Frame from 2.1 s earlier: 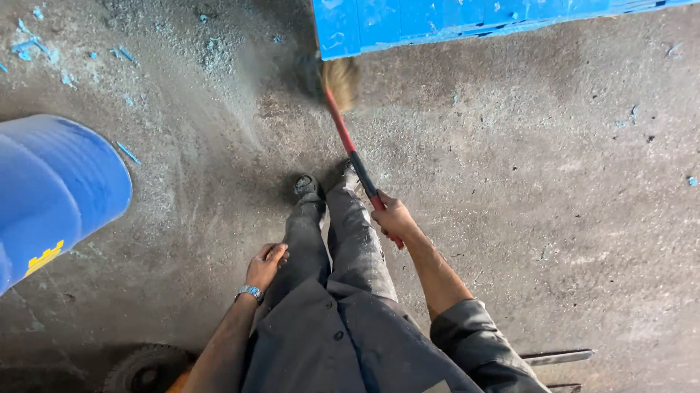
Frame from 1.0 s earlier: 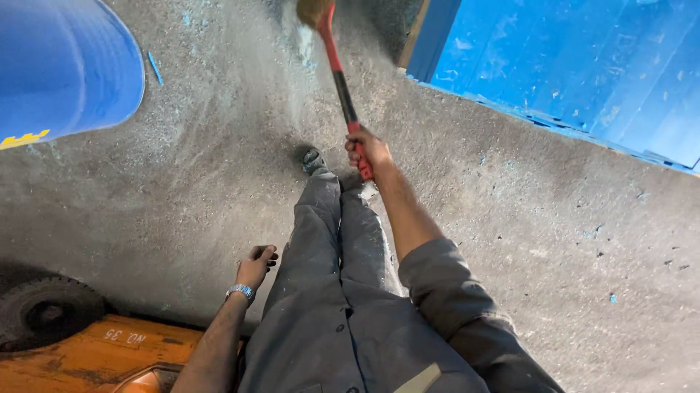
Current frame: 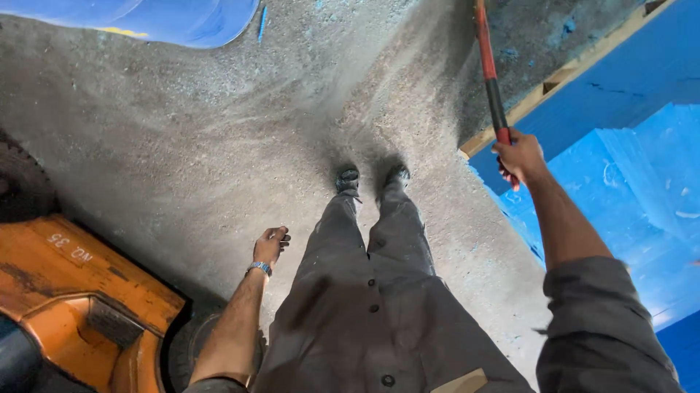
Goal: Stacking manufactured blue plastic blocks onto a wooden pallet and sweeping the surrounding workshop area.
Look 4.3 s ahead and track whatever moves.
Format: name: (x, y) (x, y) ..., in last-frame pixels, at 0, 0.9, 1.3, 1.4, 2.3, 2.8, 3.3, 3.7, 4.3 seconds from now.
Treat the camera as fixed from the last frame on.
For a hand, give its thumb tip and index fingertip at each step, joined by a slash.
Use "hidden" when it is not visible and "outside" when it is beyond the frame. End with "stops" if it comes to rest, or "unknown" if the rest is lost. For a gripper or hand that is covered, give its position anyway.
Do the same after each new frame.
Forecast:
broom with red and black handle: (489, 71) outside (448, 12) (368, 76) outside outside outside outside outside
left hand: (284, 229)/(286, 231) (359, 183)/(359, 188) (349, 183)/(351, 187) (345, 184)/(347, 190) (280, 97)/(286, 104) (245, 39)/(252, 52) outside outside outside
right hand: (492, 153)/(495, 141) (572, 34)/(567, 26) (540, 71)/(521, 49) (461, 103)/(444, 89) outside outside outside outside outside

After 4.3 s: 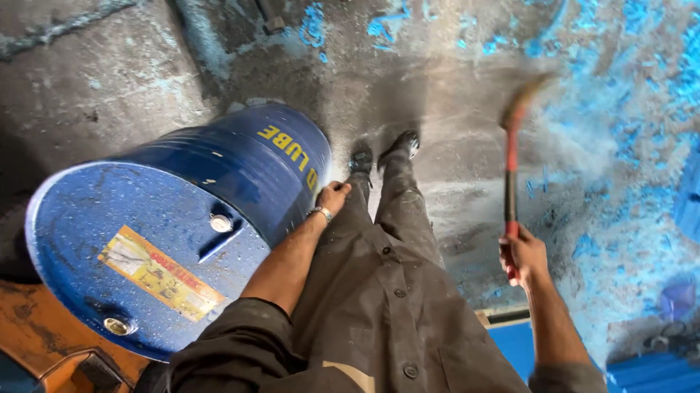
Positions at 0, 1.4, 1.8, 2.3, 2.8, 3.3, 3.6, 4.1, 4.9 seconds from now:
broom with red and black handle: (511, 169) (529, 81) (493, 19) (635, 42) (699, 55) (695, 112) outside (679, 125) outside
left hand: (349, 184)/(343, 185) (336, 96)/(331, 101) (329, 28)/(326, 38) (360, 3)/(350, 13) outside outside outside outside outside
right hand: (501, 234)/(504, 220) (498, 152)/(495, 151) (504, 93)/(504, 93) (588, 109)/(588, 104) (665, 121)/(662, 118) (696, 186)/(686, 180) outside (683, 180)/(663, 183) (689, 212)/(679, 222)

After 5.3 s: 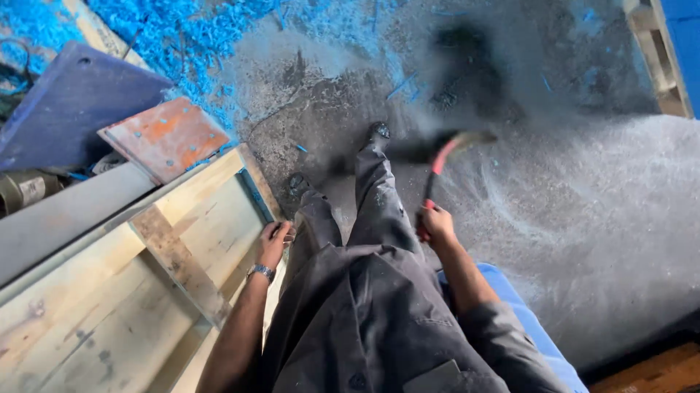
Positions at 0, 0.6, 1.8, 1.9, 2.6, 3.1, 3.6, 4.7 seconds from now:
broom with red and black handle: (435, 172) (484, 111) (595, 54) (624, 95) outside outside outside outside
left hand: (287, 224)/(289, 226) (311, 181)/(310, 184) (358, 65)/(353, 73) (368, 59)/(363, 67) (477, 22)/(465, 32) (481, 23)/(470, 33) (478, 32)/(468, 42) (505, 16)/(491, 26)
right hand: (418, 216)/(417, 218) (464, 225)/(470, 202) (531, 189)/(539, 172) (547, 211)/(557, 198) (567, 50)/(564, 41) (672, 178)/(672, 169) (624, 58)/(623, 53) outside

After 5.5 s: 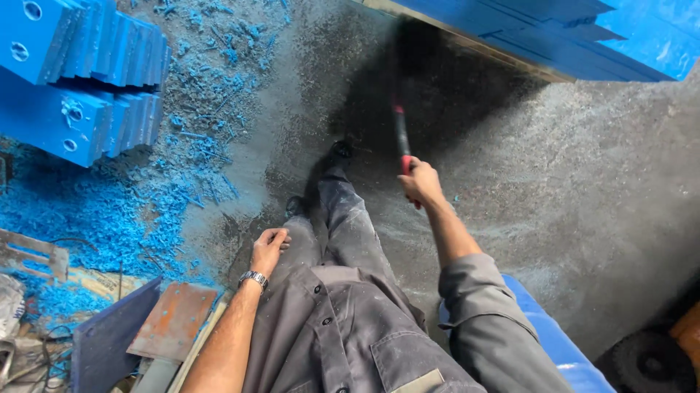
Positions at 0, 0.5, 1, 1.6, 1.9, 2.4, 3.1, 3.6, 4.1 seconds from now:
broom with red and black handle: (398, 111) (233, 147) (243, 235) outside outside outside hidden hidden hidden
plywood-topped wooden pallet: (197, 355) (197, 355) (197, 355) (197, 355) (197, 355) (197, 355) (197, 355) (197, 355) outside
left hand: (284, 231)/(286, 233) (274, 256)/(278, 255) (290, 293)/(296, 289) (257, 289)/(264, 282) (211, 279)/(217, 272) (250, 270)/(263, 271) outside outside outside
right hand: (403, 177)/(405, 163) (313, 201)/(310, 183) (323, 239)/(326, 232) (303, 82)/(310, 51) outside outside (237, 344)/(235, 340) outside outside

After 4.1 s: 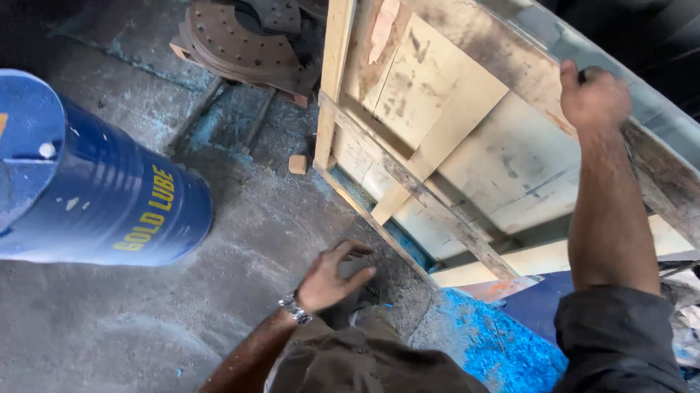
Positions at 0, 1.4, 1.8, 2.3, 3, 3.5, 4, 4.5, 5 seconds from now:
plywood-topped wooden pallet: (470, 136) (298, 316) (280, 338) (290, 372) (299, 341) stops
left hand: (374, 272)/(370, 250) (92, 310)/(128, 283) (112, 390)/(132, 383) outside outside outside outside outside outside
right hand: (571, 67)/(593, 70) outside outside outside outside outside outside outside outside

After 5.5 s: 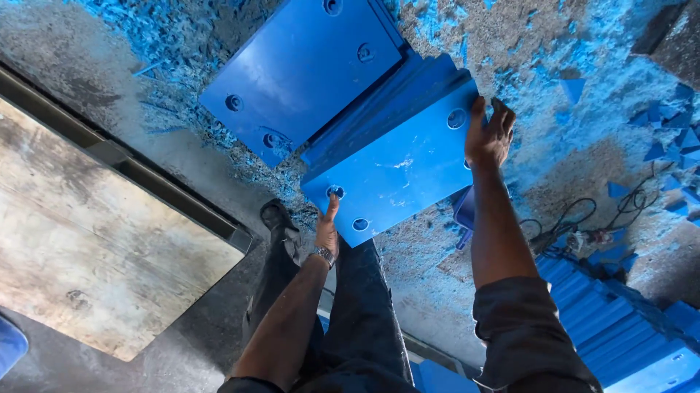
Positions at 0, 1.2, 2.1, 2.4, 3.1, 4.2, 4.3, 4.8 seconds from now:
bunch of blue four-hole plastic blocks: (398, 164) (293, 215) (35, 185) (46, 181) stops
bunch of blue four-hole plastic blocks: hidden (413, 146) (413, 146) (413, 146) (413, 146) (352, 217) (348, 221) (208, 226)
left hand: (335, 201)/(329, 193) (198, 213)/(208, 201) (1, 234)/(13, 238) (78, 212)/(72, 218) (324, 203)/(319, 197) (283, 218)/(277, 205) (276, 215)/(272, 202) (146, 240)/(168, 231)
right hand: (483, 102)/(490, 104) (380, 227)/(371, 217) (61, 147)/(78, 146) (165, 186)/(169, 183) (452, 105)/(472, 101) (424, 199)/(414, 197) (419, 210)/(408, 208) (233, 190)/(231, 189)

